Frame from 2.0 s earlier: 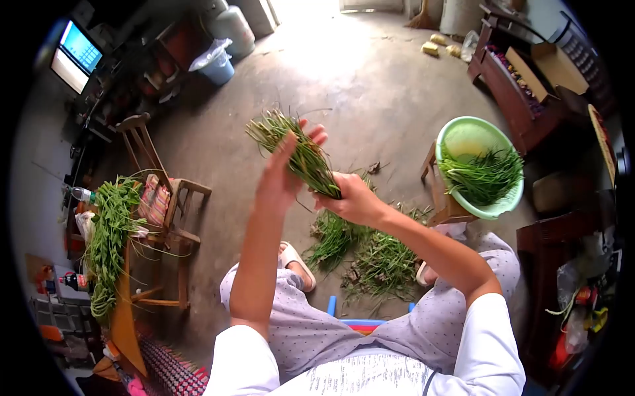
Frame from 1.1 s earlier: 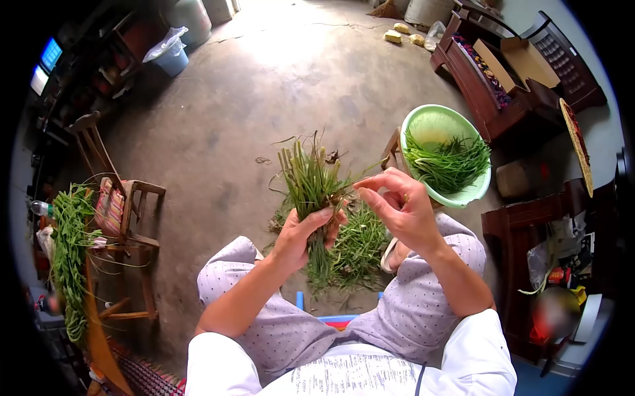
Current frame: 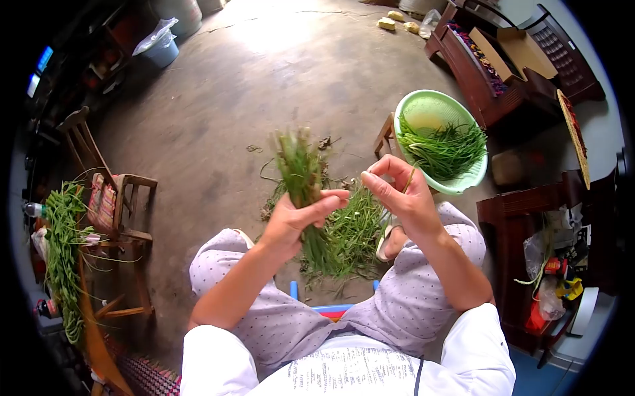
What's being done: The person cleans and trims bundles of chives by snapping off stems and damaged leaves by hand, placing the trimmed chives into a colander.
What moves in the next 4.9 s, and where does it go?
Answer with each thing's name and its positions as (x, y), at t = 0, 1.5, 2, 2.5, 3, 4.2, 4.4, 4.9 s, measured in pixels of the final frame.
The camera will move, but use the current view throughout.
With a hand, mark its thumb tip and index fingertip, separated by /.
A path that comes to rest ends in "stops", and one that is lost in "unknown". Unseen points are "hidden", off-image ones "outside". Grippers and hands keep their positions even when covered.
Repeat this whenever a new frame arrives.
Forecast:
large bundle of untrimmed chives: (307, 193) (313, 199) (313, 197) (328, 200) (307, 193) (312, 193) (310, 194) (318, 198)
small bunch of trimmed chives: (408, 182) (404, 191) (397, 198) (413, 185) (437, 169) (389, 193) (404, 183) (393, 196)
left hand: (334, 201)/(325, 193) (340, 207)/(334, 204) (343, 216)/(342, 207) (355, 227)/(355, 218) (329, 213)/(330, 211) (348, 204)/(344, 201) (344, 209)/(338, 207) (349, 213)/(346, 210)
right hand: (367, 177)/(370, 182) (367, 186)/(371, 192) (356, 195)/(353, 189) (368, 178)/(366, 176) (458, 133)/(447, 131) (352, 187)/(357, 193) (371, 176)/(374, 179) (356, 201)/(357, 201)

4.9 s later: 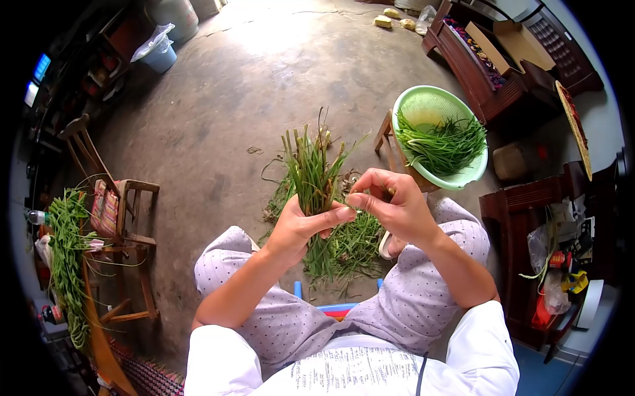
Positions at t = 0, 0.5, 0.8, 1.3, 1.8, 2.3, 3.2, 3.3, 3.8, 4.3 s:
large bundle of untrimmed chives: (316, 196) (316, 197) (316, 198) (315, 198) (307, 192) (305, 192) (317, 200) (316, 200) (315, 197) (303, 194)
small bunch of trimmed chives: (390, 192) (392, 192) (401, 183) (390, 190) (387, 198) (394, 208) (408, 183) (406, 181) (405, 187) (403, 180)
left hand: (346, 210)/(344, 207) (341, 213)/(341, 201) (340, 210)/(343, 207) (340, 210)/(341, 201) (340, 205)/(336, 202) (338, 203)/(333, 202) (343, 213)/(341, 212) (342, 212)/(340, 211) (343, 209)/(341, 202) (317, 188)/(322, 187)
right hand: (353, 198)/(354, 198) (355, 194)/(364, 202) (371, 168)/(374, 185) (358, 188)/(357, 193) (352, 199)/(357, 199) (367, 176)/(368, 180) (377, 170)/(382, 177) (367, 183)/(376, 183) (392, 160)/(385, 180) (372, 165)/(373, 170)

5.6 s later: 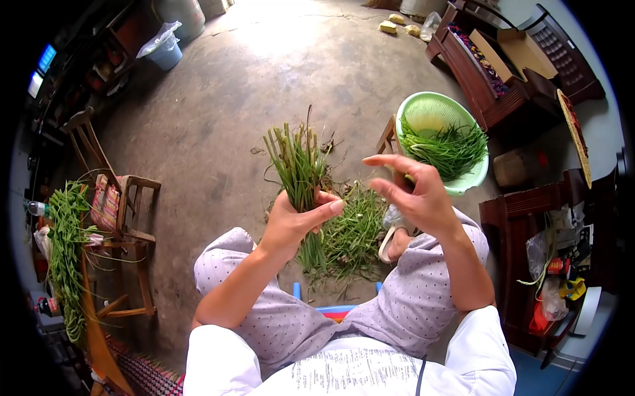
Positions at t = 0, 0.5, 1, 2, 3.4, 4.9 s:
large bundle of untrimmed chives: (303, 190) (313, 195) (314, 196) (325, 198) (248, 195) (309, 197)
small bunch of trimmed chives: (409, 180) (393, 191) (404, 188) (416, 194) (438, 159) (404, 181)
left hand: (340, 203)/(337, 201) (347, 212)/(343, 208) (345, 213)/(342, 211) (337, 207)/(353, 209) (242, 163)/(245, 160) (340, 211)/(328, 203)
right hand: (375, 184)/(375, 175) (356, 201)/(357, 199) (376, 188)/(375, 183) (406, 155)/(398, 167) (463, 123)/(463, 141) (379, 182)/(378, 176)

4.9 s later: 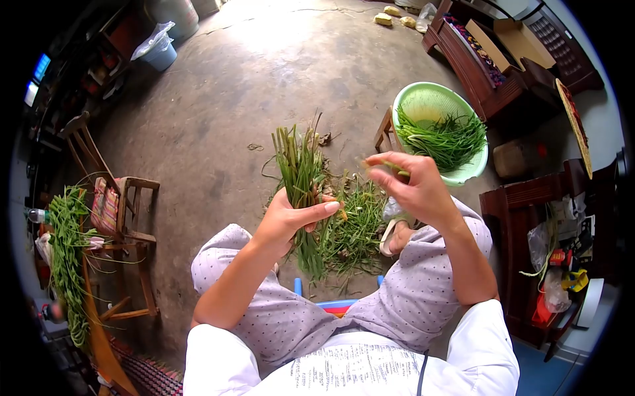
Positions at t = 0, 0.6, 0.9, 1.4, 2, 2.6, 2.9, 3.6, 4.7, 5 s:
large bundle of untrimmed chives: (303, 192) (303, 199) (318, 186) (321, 194) (313, 191) (322, 191) (323, 190) (288, 191) (327, 187) (325, 185)
small bunch of trimmed chives: (401, 173) (382, 181) (379, 181) (384, 181) (391, 174) (393, 163) (409, 154) (420, 156) (377, 156) (378, 156)
left hand: (336, 205)/(323, 198) (317, 176)/(318, 180) (351, 198)/(344, 191) (346, 200)/(340, 196) (339, 196)/(330, 187) (348, 201)/(343, 190) (348, 203)/(338, 191) (305, 185)/(305, 185) (359, 184)/(352, 184) (354, 184)/(347, 181)
right hand: (375, 174)/(374, 168) (355, 183)/(361, 187) (354, 184)/(357, 189) (359, 187)/(359, 188) (364, 178)/(362, 174) (363, 161)/(361, 164) (386, 142)/(378, 146) (443, 112)/(434, 120) (392, 118)/(385, 127) (398, 118)/(387, 133)

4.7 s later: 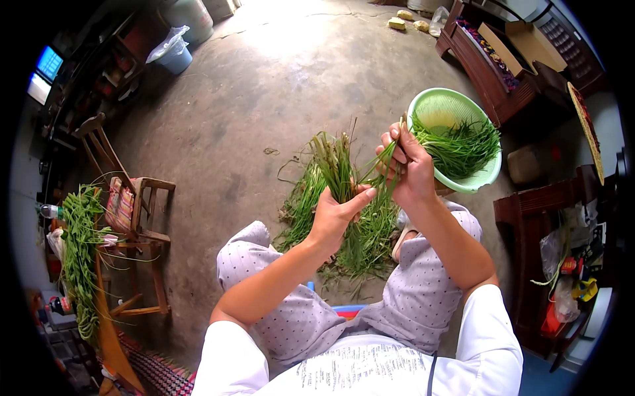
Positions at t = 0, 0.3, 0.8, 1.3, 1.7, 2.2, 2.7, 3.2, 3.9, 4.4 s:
large bundle of untrimmed chives: (341, 193) (339, 191) (323, 197) (328, 197) (324, 198) (269, 205) (304, 191) (308, 196) (338, 207) (331, 195)
small bunch of trimmed chives: (390, 163) (391, 164) (411, 173) (392, 168) (421, 166) (430, 172) (383, 175) (413, 163) (411, 182) (401, 198)
left hand: (372, 191)/(366, 191) (368, 191)/(361, 188) (330, 207)/(348, 205) (336, 203)/(355, 196) (335, 208)/(346, 204) (275, 184)/(277, 197) (340, 193)/(320, 195) (340, 196)/(323, 200) (357, 207)/(346, 200) (361, 210)/(347, 201)
right hand: (405, 126)/(398, 136) (410, 127)/(400, 141) (422, 125)/(410, 139) (362, 169)/(362, 170) (414, 138)/(408, 134) (434, 135)/(430, 137) (354, 173)/(355, 175) (384, 163)/(384, 157) (383, 190)/(379, 185) (377, 205)/(366, 196)

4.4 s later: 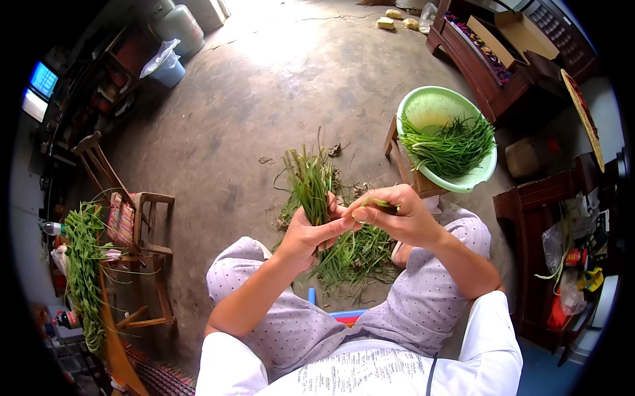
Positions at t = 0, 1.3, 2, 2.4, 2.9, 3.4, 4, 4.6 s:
large bundle of untrimmed chives: (316, 206) (301, 214) (296, 200) (291, 202) (292, 205) (294, 208) (305, 206) (304, 208)
small bunch of trimmed chives: (385, 206) (419, 162) (376, 176) (367, 185) (365, 188) (396, 176) (384, 188) (398, 181)
left hand: (346, 220)/(333, 211) (313, 213)/(311, 220) (331, 205)/(312, 207) (328, 205)/(309, 205) (327, 204)/(310, 206) (324, 211)/(313, 208) (334, 209)/(324, 206) (331, 210)/(319, 205)
right hand: (360, 214)/(349, 205) (449, 120)/(436, 123) (344, 184)/(339, 181) (340, 193)/(341, 191) (340, 201)/(338, 198) (371, 196)/(369, 181) (351, 199)/(349, 199) (370, 185)/(367, 181)

